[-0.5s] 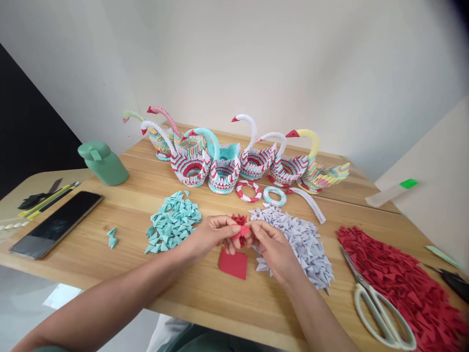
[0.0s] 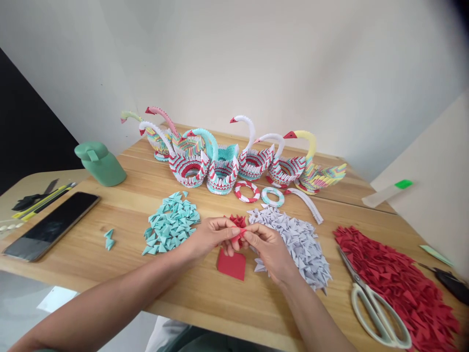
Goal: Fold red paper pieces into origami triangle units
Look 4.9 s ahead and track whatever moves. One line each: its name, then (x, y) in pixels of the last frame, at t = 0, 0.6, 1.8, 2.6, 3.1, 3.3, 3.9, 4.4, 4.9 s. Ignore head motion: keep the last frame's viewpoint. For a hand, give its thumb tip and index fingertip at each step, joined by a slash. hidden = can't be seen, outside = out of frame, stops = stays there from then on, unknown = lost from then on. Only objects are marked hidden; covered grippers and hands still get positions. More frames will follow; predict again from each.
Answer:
left hand: (242, 228)/(237, 238) (239, 223)/(234, 235) (241, 235)/(242, 240) (246, 234)/(238, 241) (241, 229)/(237, 237) (242, 230)/(237, 238) (240, 235)/(236, 243) (240, 237)/(234, 245) (244, 242)/(242, 246)
right hand: (244, 232)/(242, 235) (249, 230)/(245, 226) (244, 231)/(244, 233) (245, 231)/(241, 226) (245, 232)/(240, 231) (246, 230)/(240, 231) (243, 234)/(240, 234) (243, 232)/(240, 235) (247, 230)/(246, 239)

